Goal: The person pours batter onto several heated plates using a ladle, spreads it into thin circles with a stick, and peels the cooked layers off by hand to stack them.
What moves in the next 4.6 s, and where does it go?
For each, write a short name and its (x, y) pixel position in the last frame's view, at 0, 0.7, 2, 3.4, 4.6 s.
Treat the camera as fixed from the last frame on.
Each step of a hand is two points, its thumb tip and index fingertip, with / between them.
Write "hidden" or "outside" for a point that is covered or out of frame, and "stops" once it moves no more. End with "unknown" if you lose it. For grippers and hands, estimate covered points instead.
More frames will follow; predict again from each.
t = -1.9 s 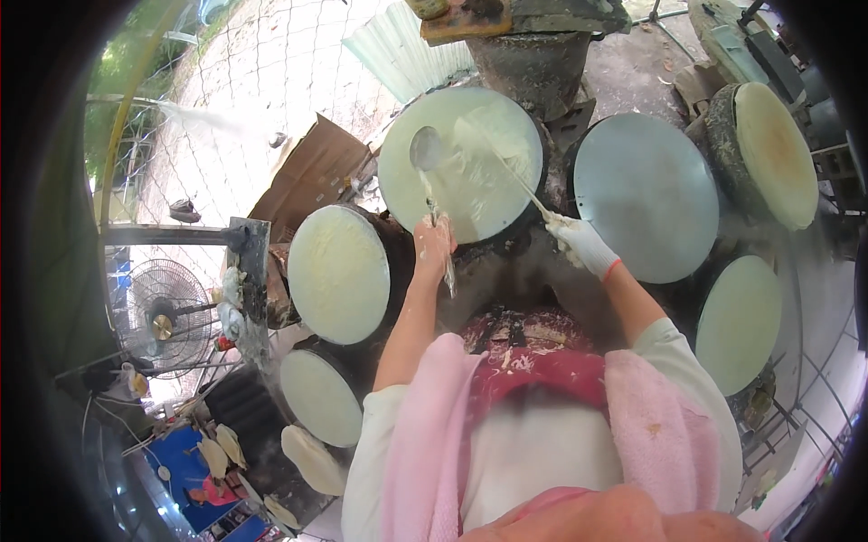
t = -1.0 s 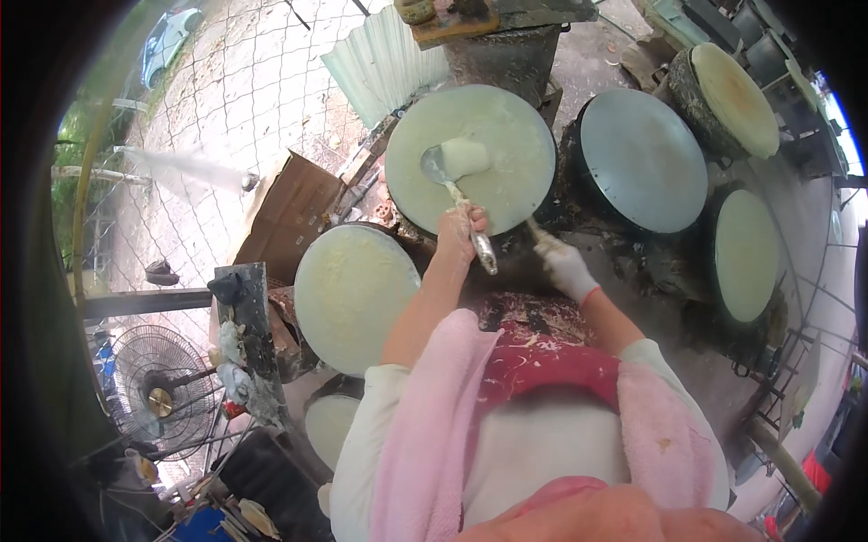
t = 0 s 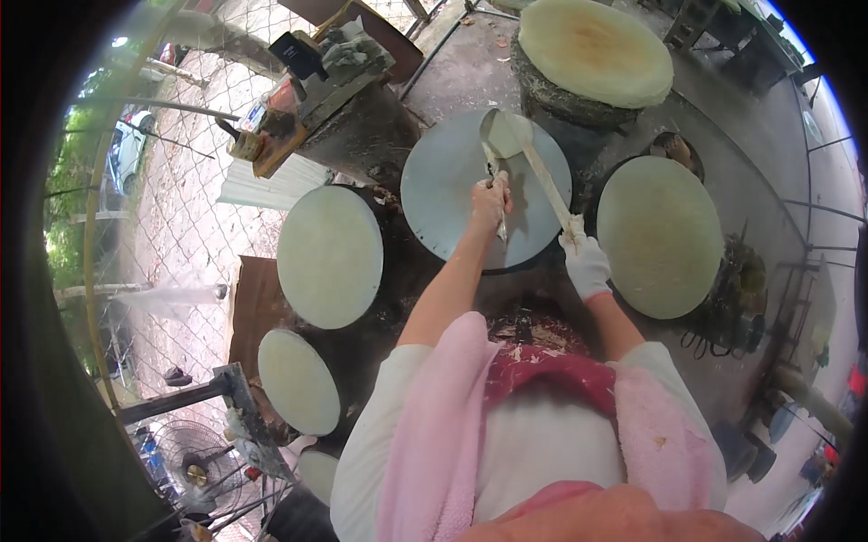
metal ladle: (494, 165) (396, 203) (371, 274) (456, 292) (381, 318)
long wooden spreading stick: (551, 192) (509, 189) (511, 178) (556, 229) (485, 256)
left hand: (503, 173)/(506, 187) (409, 246)/(408, 244) (396, 298)/(399, 302) (443, 333)/(437, 333) (408, 358)/(409, 357)
right hand: (568, 240)/(578, 223) (530, 237)/(535, 228) (556, 190)/(547, 180) (572, 268)/(565, 266) (530, 280)/(538, 280)

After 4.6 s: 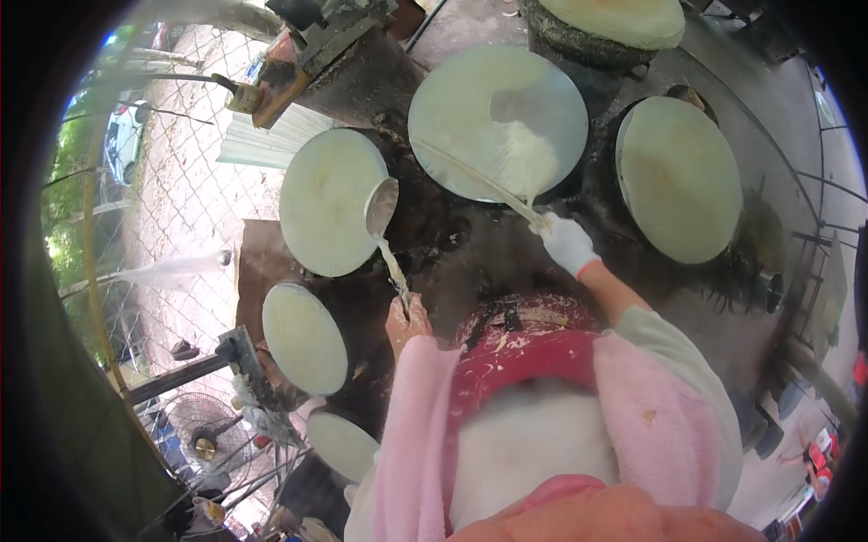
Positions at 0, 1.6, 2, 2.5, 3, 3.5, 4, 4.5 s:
metal ladle: (388, 255) (383, 237) (408, 223) (429, 150) (465, 150) (394, 159) (438, 174) (410, 181)
long wooden spreading stick: (499, 191) (556, 165) (556, 148) (573, 150) (521, 170) (544, 197) (572, 365) (562, 42)
left hand: (417, 297)/(418, 297) (413, 284)/(415, 285) (434, 263)/(439, 266) (450, 169)/(454, 180) (481, 156)/(483, 161) (387, 181)/(397, 185) (413, 193)/(434, 199) (390, 211)/(412, 214)
right hand: (548, 216)/(555, 218) (579, 177)/(576, 166) (591, 189)/(585, 184) (589, 187)/(585, 175) (538, 220)/(537, 213) (549, 219)/(548, 208) (460, 408)/(457, 397) (581, 169)/(617, 127)

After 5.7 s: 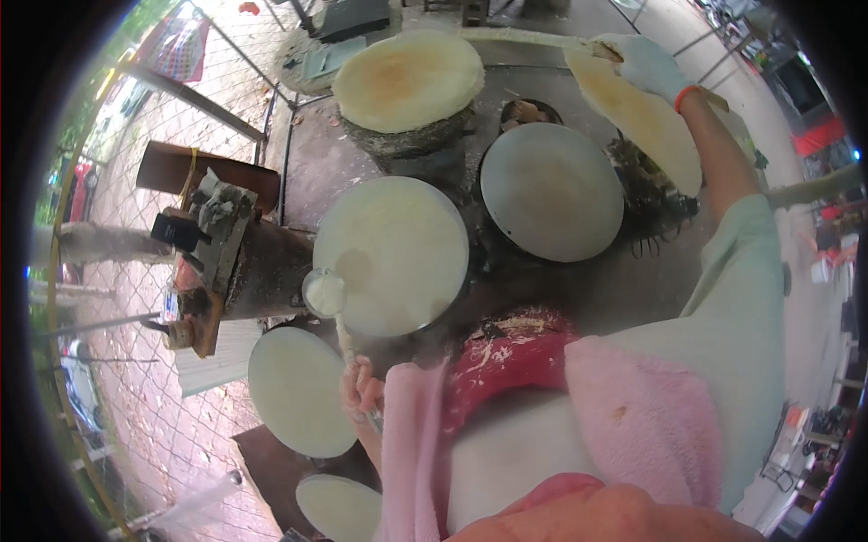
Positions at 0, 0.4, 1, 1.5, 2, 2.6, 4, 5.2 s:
metal ladle: (345, 341) (365, 367) (489, 452) (612, 497) (658, 472) (654, 449) (643, 478) (520, 192)
long wooden spreading stick: (570, 45) outside (478, 44) (476, 126) (600, 445) (653, 435) (605, 333) (598, 175)
thin round cooked pancake: (637, 119) (467, 52) (411, 85) (419, 95) stops
left hand: (348, 368)/(367, 360) (376, 394)/(394, 383) (506, 466)/(511, 450) (629, 491)/(627, 482) (668, 466)/(668, 464) (659, 443)/(659, 433) (655, 476)/(659, 464) (549, 219)/(534, 213)
right hand: (616, 61)/(599, 38) outside (466, 61)/(472, 56) (467, 143)/(463, 130) (627, 405)/(608, 411) (667, 407)/(650, 409) (657, 315)/(641, 308) (620, 208)/(617, 196)

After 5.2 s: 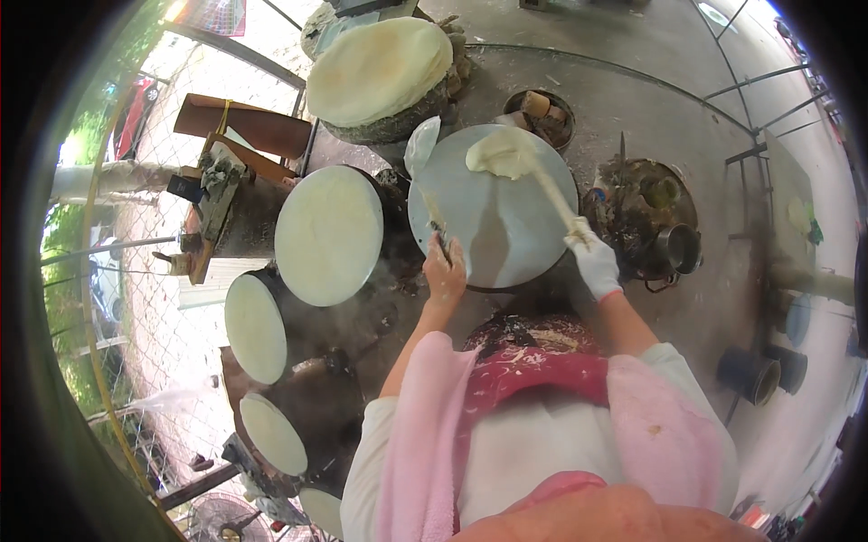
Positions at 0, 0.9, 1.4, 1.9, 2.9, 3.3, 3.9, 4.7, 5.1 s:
metal ladle: (430, 203) (386, 303) (407, 317) (412, 324) (436, 297) (450, 311) (367, 379) (399, 392) (401, 415)
long wooden spreading stick: (553, 195) (517, 190) (493, 201) (510, 167) (514, 225) (540, 245) (520, 280) (558, 236) (515, 162)
left hand: (455, 237)/(444, 226) (416, 328)/(419, 332) (438, 341)/(442, 344) (445, 351)/(449, 354) (446, 326)/(438, 330) (455, 344)/(449, 339) (399, 399)/(401, 397) (437, 404)/(442, 401) (442, 424)/(443, 420)
right hand: (569, 240)/(575, 224) (551, 231)/(549, 228) (554, 218)/(547, 211) (562, 188)/(552, 180) (568, 217)/(555, 210) (546, 278)/(539, 285) (520, 293)/(524, 297) (582, 256)/(582, 256) (570, 172)/(569, 157)

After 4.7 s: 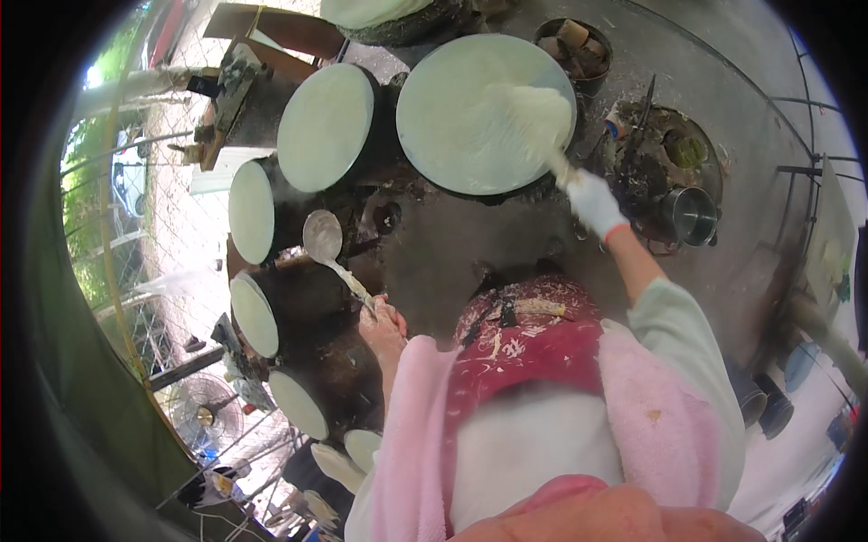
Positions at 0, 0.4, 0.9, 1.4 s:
metal ladle: (347, 278) (349, 303) (391, 217) (486, 96)
long wooden spreading stick: (553, 156) (520, 73) (573, 155) (586, 167)
left hand: (382, 299)/(389, 296) (387, 322)/(390, 318) (420, 245)/(425, 248) (496, 102)/(497, 112)
right hand: (575, 182)/(577, 184) (579, 94)/(583, 80) (593, 196)/(587, 191) (593, 209)/(594, 196)

